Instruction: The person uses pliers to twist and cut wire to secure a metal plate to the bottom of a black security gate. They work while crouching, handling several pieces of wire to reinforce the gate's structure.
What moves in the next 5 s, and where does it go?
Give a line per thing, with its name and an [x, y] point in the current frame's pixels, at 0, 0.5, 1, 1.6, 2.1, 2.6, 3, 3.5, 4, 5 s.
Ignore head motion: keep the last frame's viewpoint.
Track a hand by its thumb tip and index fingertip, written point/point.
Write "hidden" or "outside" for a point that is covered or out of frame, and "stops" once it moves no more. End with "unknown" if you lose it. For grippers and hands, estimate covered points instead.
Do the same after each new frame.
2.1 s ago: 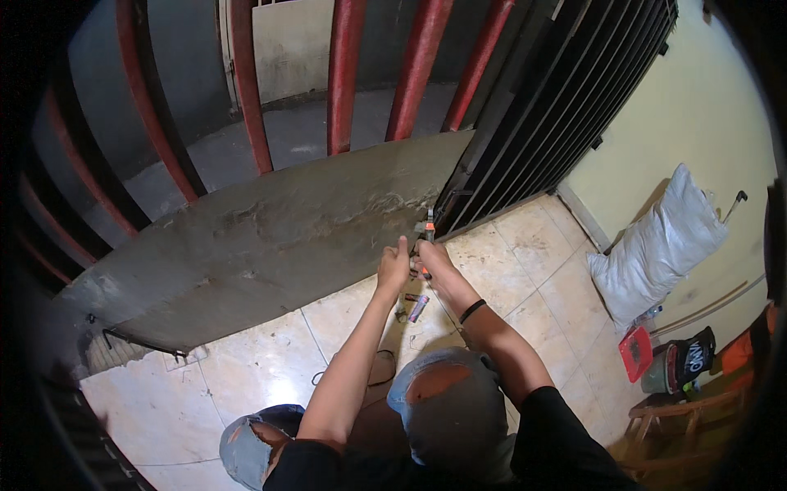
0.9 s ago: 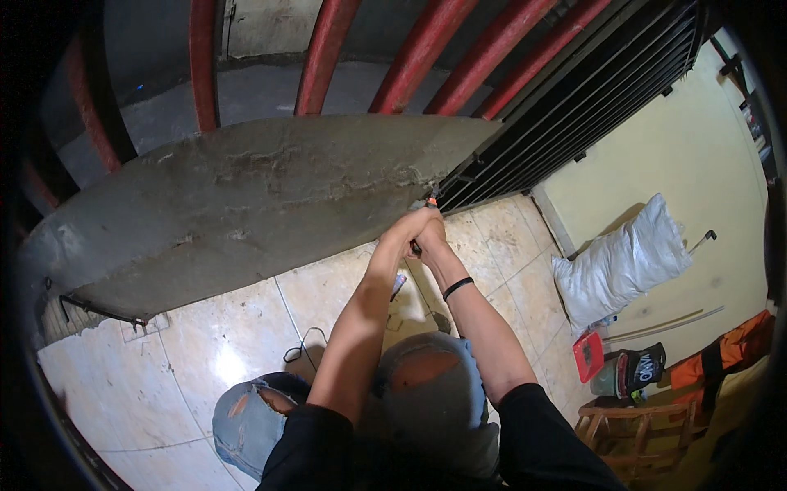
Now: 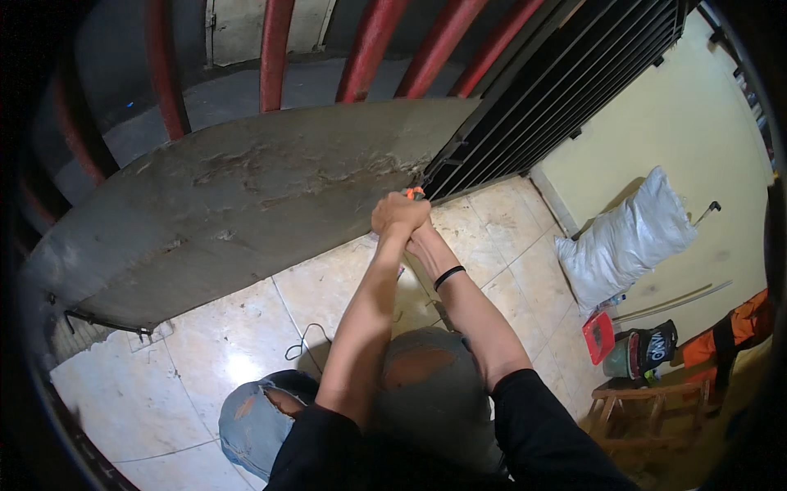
orange-handled cutting pliers: [413, 195] [403, 207] [424, 277] [430, 298] [442, 313] [434, 296] [415, 259] [393, 222] [405, 219] [391, 227]
left hand: [419, 205]/[404, 208] [417, 215]/[395, 224] [391, 245]/[376, 244] [426, 271]/[422, 277] [415, 245]/[405, 237] [130, 261]/[122, 259] [80, 355]/[84, 353] [95, 357]/[102, 361] [116, 315]/[113, 314] [182, 283]/[185, 278]
right hand: [400, 205]/[396, 210] [383, 213]/[376, 222] [424, 289]/[427, 288] [435, 316]/[413, 307] [437, 320]/[427, 324] [433, 307]/[425, 305] [409, 265]/[403, 259] [386, 218]/[385, 215] [398, 218]/[398, 202] [387, 225]/[383, 204]

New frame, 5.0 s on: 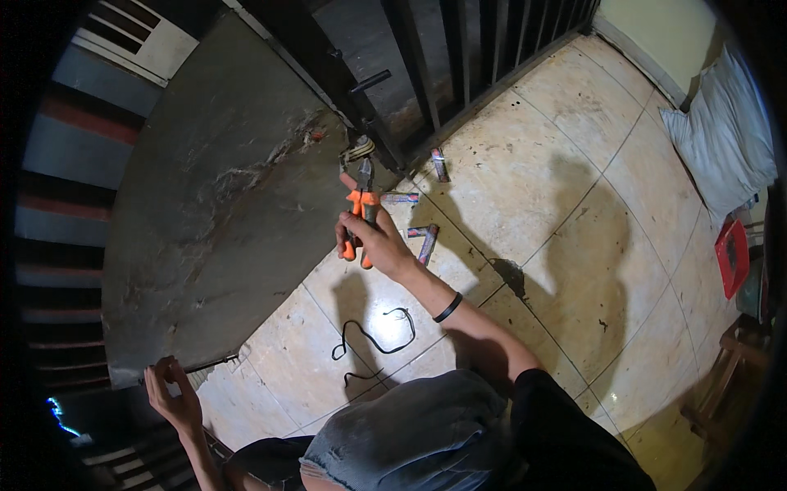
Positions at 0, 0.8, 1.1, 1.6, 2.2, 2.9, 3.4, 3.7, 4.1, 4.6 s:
orange-handled cutting pliers: [363, 207] [419, 198] [421, 213] [426, 245] [393, 268] [154, 408] [220, 403] [259, 405] [271, 380] [253, 363]
left hand: [170, 365]/[170, 361] [170, 375]/[170, 374] [163, 394]/[163, 394] [197, 434]/[197, 433] [148, 404]/[148, 397] [139, 386]/[135, 374] [244, 363]/[239, 357] [249, 349]/[245, 342] [248, 353]/[246, 347] [312, 433]/[303, 429]
right hand: [345, 214]/[347, 179] [409, 205]/[407, 201] [405, 222]/[407, 213] [417, 244]/[420, 240] [389, 260]/[383, 264] [142, 406]/[156, 402] [215, 408]/[232, 403] [254, 412]/[274, 408] [268, 387]/[284, 386] [249, 368]/[256, 368]

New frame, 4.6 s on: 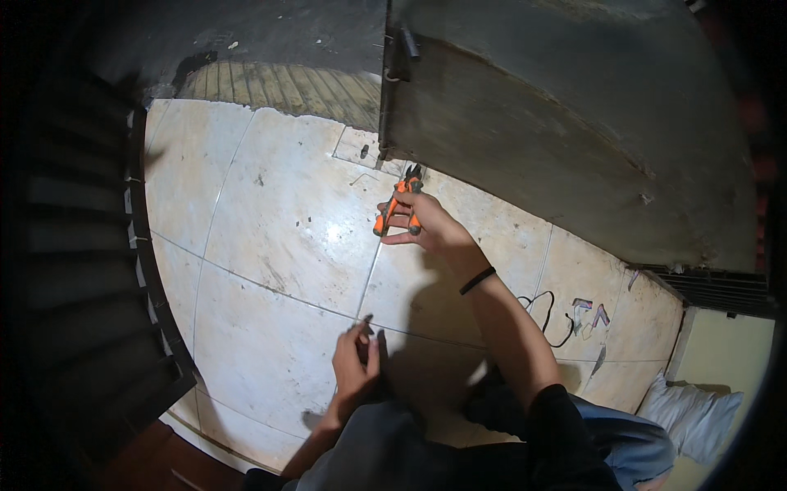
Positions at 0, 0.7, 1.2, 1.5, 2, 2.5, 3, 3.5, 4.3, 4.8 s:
orange-handled cutting pliers: [405, 195] [407, 185] [401, 186] [402, 186] [401, 191] [423, 181] [431, 175] [430, 176] [403, 184] [396, 188]
left hand: [373, 339]/[362, 323] [392, 350]/[375, 332] [390, 352]/[380, 336] [391, 352]/[381, 338] stops
right hand: [396, 193]/[389, 199] [399, 180]/[392, 189] [394, 179]/[394, 180] [394, 178]/[394, 182] [393, 175]/[395, 185] [418, 191]/[432, 191] [433, 184]/[445, 175] [431, 178]/[442, 177] [396, 184]/[385, 185] [391, 174]/[388, 176]

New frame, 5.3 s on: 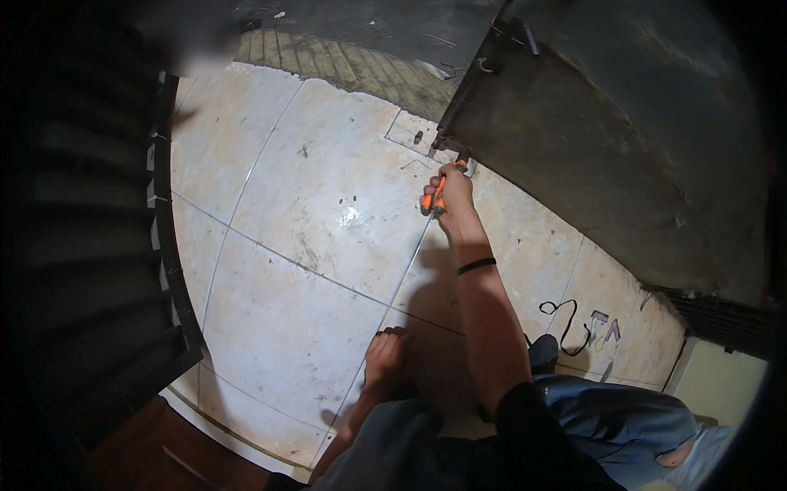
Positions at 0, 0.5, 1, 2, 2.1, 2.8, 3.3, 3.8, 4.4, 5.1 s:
orange-handled cutting pliers: [446, 179] [472, 172] [476, 166] [452, 198] [440, 193] [457, 194] [477, 201] [423, 178] [437, 174] [451, 134]
left hand: [413, 347]/[412, 339] [419, 345]/[412, 337] [416, 344]/[411, 334] [269, 190]/[251, 159] unknown
right hand: [441, 168]/[437, 172] [476, 179]/[488, 178] [483, 168]/[494, 167] [454, 192]/[450, 191] [441, 189]/[438, 186] [456, 190]/[449, 189] [480, 200]/[475, 195] [429, 183]/[423, 172] [433, 179]/[435, 167] [453, 142]/[443, 128]

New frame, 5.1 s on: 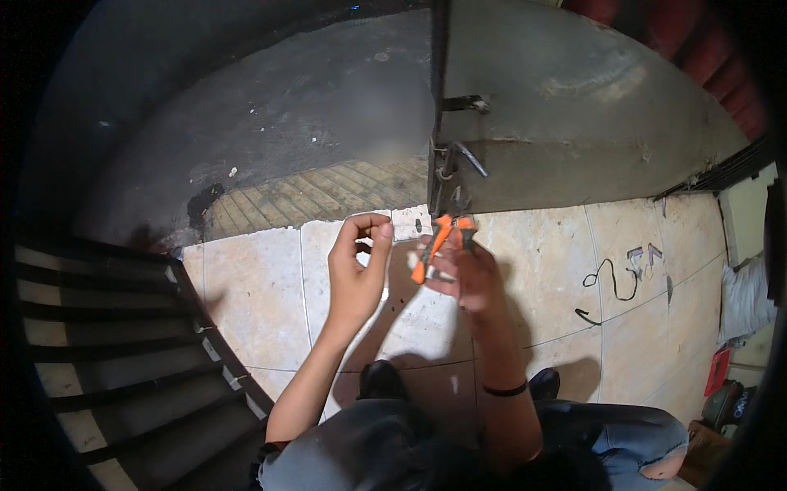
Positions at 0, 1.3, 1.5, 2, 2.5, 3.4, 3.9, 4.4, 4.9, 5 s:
orange-handled cutting pliers: [450, 233] [470, 203] [479, 199] [468, 192] [473, 201] [467, 207] [467, 206] [472, 198] [471, 195] [465, 198]
metal gate drop bolt: [457, 157] [439, 151] [443, 157] [438, 154] [444, 153] [437, 153] stops
left hand: [389, 225]/[387, 220] [413, 162]/[411, 155] [424, 172]/[421, 164] [427, 169]/[422, 167] [419, 165]/[415, 163] [415, 161]/[412, 157] [413, 166]/[408, 159] [435, 203]/[477, 218] [480, 188]/[489, 208] [477, 192]/[488, 213]
right hand: [456, 242]/[441, 230] [466, 217]/[460, 229] [475, 214]/[467, 226] [447, 191]/[459, 230] [456, 214]/[476, 211] [452, 204]/[456, 225] [450, 212]/[456, 227] [457, 230]/[455, 237] [457, 220]/[451, 238] [450, 229]/[443, 244]

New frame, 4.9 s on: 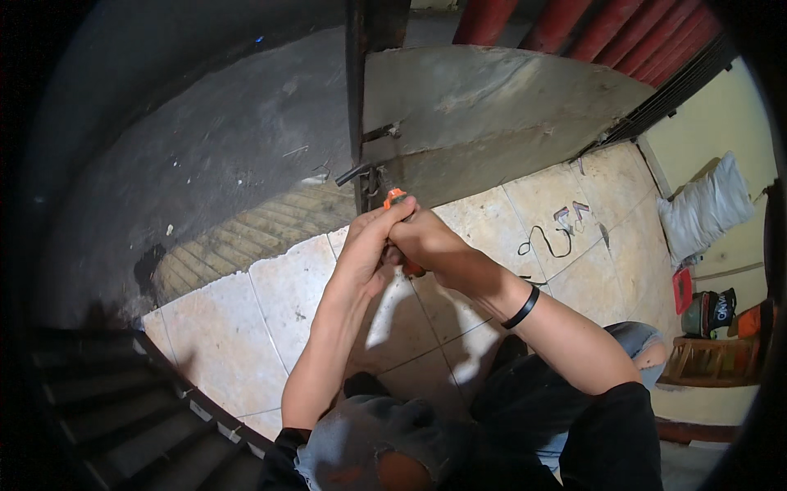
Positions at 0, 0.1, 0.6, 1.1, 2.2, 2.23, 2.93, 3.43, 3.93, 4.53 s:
orange-handled cutting pliers: [397, 206] [393, 210] [393, 210] [394, 210] [390, 209] [391, 208] [398, 224] [403, 243] [373, 235] [371, 221]
left hand: [404, 199]/[415, 213] [402, 203]/[415, 217] [425, 218]/[423, 236] [422, 222]/[426, 220] [421, 225]/[422, 228] [422, 224]/[424, 226] [344, 213]/[343, 208] [350, 192]/[349, 187] [352, 166]/[352, 181] [355, 165]/[360, 184]
right hand: [390, 230]/[389, 246] [386, 239]/[383, 253] [390, 246]/[384, 248] [394, 231]/[394, 228] [387, 236]/[386, 231] [391, 234]/[388, 230] [392, 249]/[378, 247] [394, 265]/[384, 258] [362, 253]/[356, 251] [359, 239]/[354, 238]

